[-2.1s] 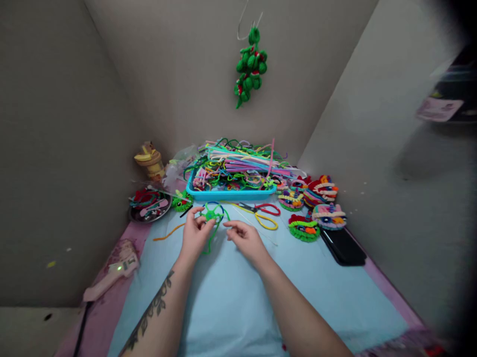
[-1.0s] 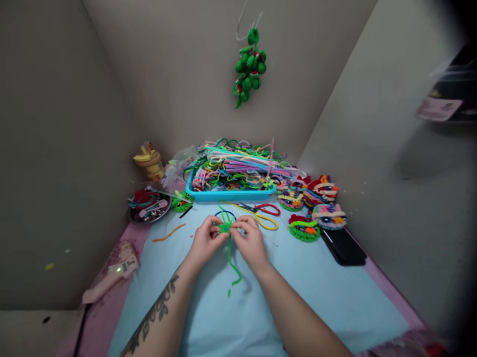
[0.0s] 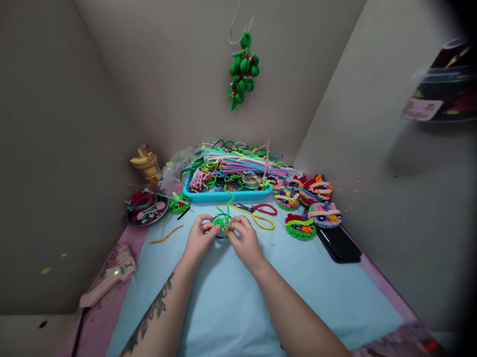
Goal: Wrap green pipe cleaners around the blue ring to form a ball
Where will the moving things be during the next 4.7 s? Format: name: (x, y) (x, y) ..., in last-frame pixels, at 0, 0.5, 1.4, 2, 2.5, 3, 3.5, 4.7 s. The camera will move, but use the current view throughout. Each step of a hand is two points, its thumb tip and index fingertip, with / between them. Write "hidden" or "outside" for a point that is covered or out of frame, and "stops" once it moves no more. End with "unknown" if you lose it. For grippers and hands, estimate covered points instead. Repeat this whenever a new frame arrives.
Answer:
green pipe cleaner weave with blue ring: (221, 224) (224, 231) (223, 224) (220, 225) (214, 222) (193, 219) (199, 224) (214, 228)
left hand: (220, 226)/(212, 220) (227, 235)/(218, 230) (225, 229)/(216, 223) (222, 229)/(211, 222) (214, 226)/(205, 219) (194, 223)/(184, 216) (201, 228)/(192, 221) (217, 233)/(208, 227)
right hand: (228, 230)/(225, 232) (232, 227)/(233, 228) (231, 223)/(231, 229) (232, 223)/(232, 227) (240, 223)/(236, 220) (246, 218)/(241, 220) (254, 216)/(250, 218) (238, 220)/(240, 219)

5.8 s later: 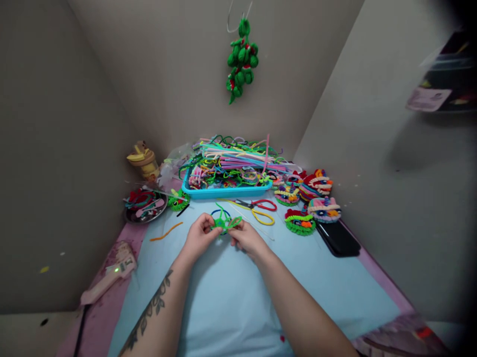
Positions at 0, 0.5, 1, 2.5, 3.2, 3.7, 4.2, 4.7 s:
green pipe cleaner weave with blue ring: (221, 223) (220, 220) (222, 220) (222, 221) (223, 222) (223, 224) (213, 216) (210, 218)
left hand: (222, 228)/(213, 227) (222, 227)/(214, 225) (224, 226)/(215, 226) (224, 226)/(213, 226) (226, 229)/(215, 228) (227, 232)/(216, 229) (214, 219)/(205, 220) (215, 221)/(204, 220)
right hand: (227, 230)/(228, 228) (227, 227)/(226, 225) (226, 229)/(231, 224) (231, 224)/(230, 227) (231, 224)/(230, 223) (231, 226)/(228, 230) (227, 234)/(216, 229) (220, 240)/(215, 243)

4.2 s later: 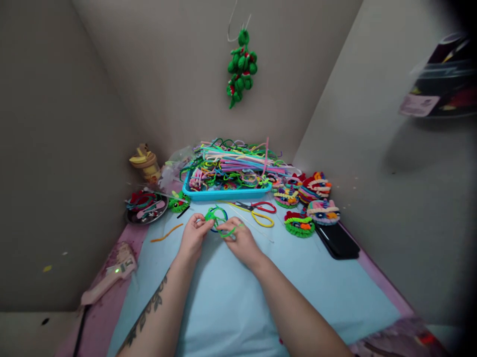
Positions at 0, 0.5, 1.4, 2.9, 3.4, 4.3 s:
green pipe cleaner weave with blue ring: (212, 217) (210, 219) (221, 228) (220, 225) stops
left hand: (214, 220)/(204, 221) (214, 222)/(204, 221) (224, 233)/(214, 227) (222, 231)/(211, 228) (221, 231)/(213, 230) (219, 227)/(210, 228)
right hand: (226, 235)/(215, 230) (219, 241)/(214, 243) (229, 226)/(231, 226) (245, 217)/(240, 211) (240, 219)/(237, 216) (227, 225)/(229, 224)

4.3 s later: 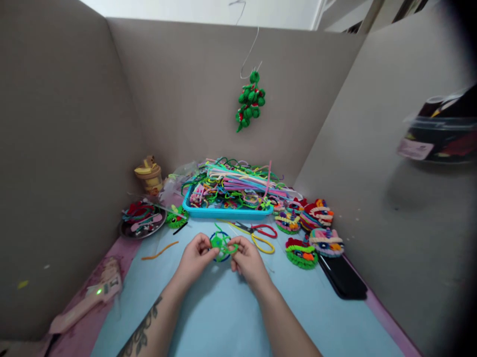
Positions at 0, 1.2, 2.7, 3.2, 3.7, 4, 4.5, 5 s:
green pipe cleaner weave with blue ring: (219, 245) (211, 235) (221, 243) (219, 243) (220, 244) (222, 245) (225, 250) (224, 255)
left hand: (218, 249)/(209, 249) (213, 240)/(202, 245) (222, 253)/(215, 258) (219, 248)/(210, 252) (222, 248)/(211, 250) (224, 254)/(214, 254) (226, 257)/(216, 253) (223, 259)/(217, 252)
right hand: (228, 247)/(230, 246) (210, 275)/(208, 268) (228, 250)/(226, 250) (227, 250)/(226, 245) (228, 249)/(229, 244) (229, 249)/(229, 252) (234, 245)/(234, 242) (230, 248)/(227, 247)

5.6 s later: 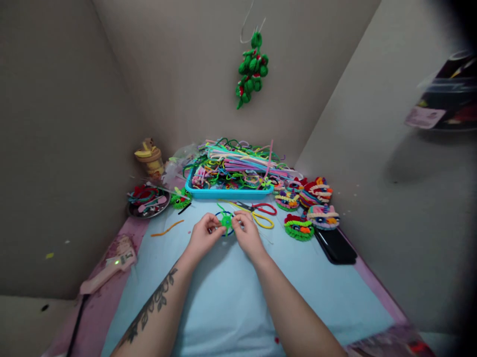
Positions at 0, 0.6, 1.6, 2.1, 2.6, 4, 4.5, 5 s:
green pipe cleaner weave with blue ring: (226, 222) (221, 219) (223, 224) (224, 221) (224, 224) (215, 212) (222, 217) (223, 219)
left hand: (225, 229)/(218, 225) (221, 223)/(211, 222) (224, 229)/(214, 226) (223, 228)/(214, 225) (225, 230)/(216, 227) (216, 220)/(205, 220) (223, 226)/(213, 226) (224, 227)/(213, 227)
right hand: (234, 220)/(232, 223) (237, 221)/(233, 215) (236, 223)/(235, 224) (233, 222)/(235, 226) (237, 218)/(237, 218) (218, 240)/(221, 245) (229, 224)/(233, 224) (230, 223)/(229, 222)

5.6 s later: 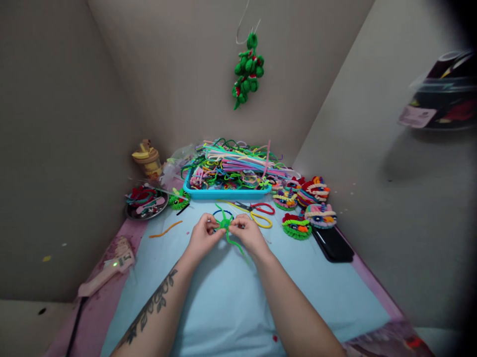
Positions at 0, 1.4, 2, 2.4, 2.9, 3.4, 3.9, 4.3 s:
left hand: (226, 230)/(216, 225) (223, 232)/(210, 223) (219, 225)/(208, 213) (225, 227)/(214, 211) (223, 226)/(212, 213) (222, 227)/(212, 215) (225, 230)/(215, 216) (223, 226)/(211, 214)
right hand: (229, 227)/(231, 229) (230, 224)/(229, 216) (234, 219)/(233, 223) (229, 222)/(228, 223) (232, 219)/(231, 218) (229, 222)/(225, 218) (231, 232)/(226, 229) (232, 229)/(227, 219)

